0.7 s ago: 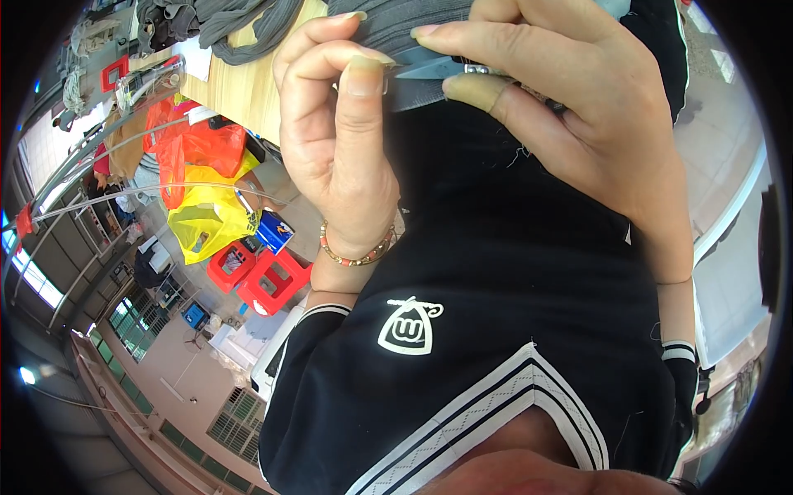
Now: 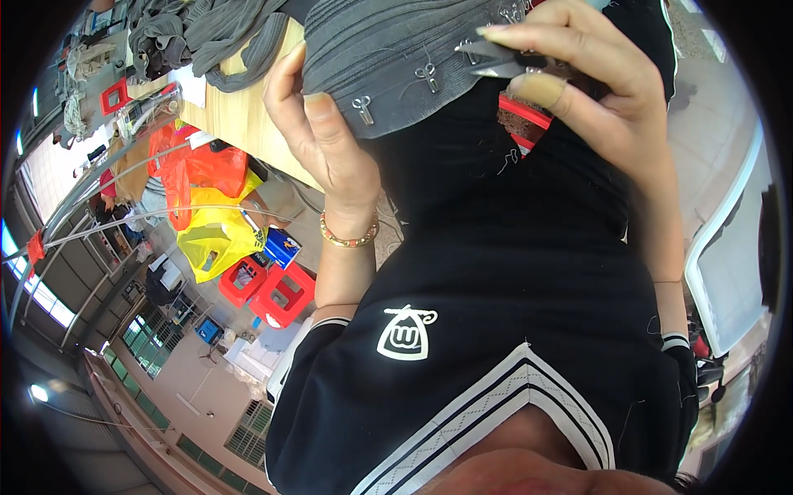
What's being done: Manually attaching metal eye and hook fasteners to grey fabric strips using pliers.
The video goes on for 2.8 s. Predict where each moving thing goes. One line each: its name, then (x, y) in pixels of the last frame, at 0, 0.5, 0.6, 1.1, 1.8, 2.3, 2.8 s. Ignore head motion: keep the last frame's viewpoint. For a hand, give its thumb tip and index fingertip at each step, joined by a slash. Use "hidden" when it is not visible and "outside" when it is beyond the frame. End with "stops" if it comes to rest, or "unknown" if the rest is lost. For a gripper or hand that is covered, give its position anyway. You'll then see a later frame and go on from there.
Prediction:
grey pleated fabric with metal hooks: (390, 59) (389, 62) (390, 61) (386, 64) (411, 58) (383, 56) (375, 54)
small metal thread snips: (518, 61) (489, 67) (482, 69) (468, 71) (533, 36) (517, 55) (432, 80)
left hand: (314, 93)/(291, 51) (309, 99)/(294, 51) (308, 98)/(293, 51) (305, 99)/(297, 51) (297, 82)/(298, 72) (377, 115)/(340, 94) (360, 98)/(337, 97)
right hand: (512, 85)/(487, 23) (494, 96)/(464, 33) (492, 98)/(459, 34) (476, 95)/(442, 36) (532, 58)/(513, 6) (505, 87)/(485, 23) (450, 99)/(387, 54)

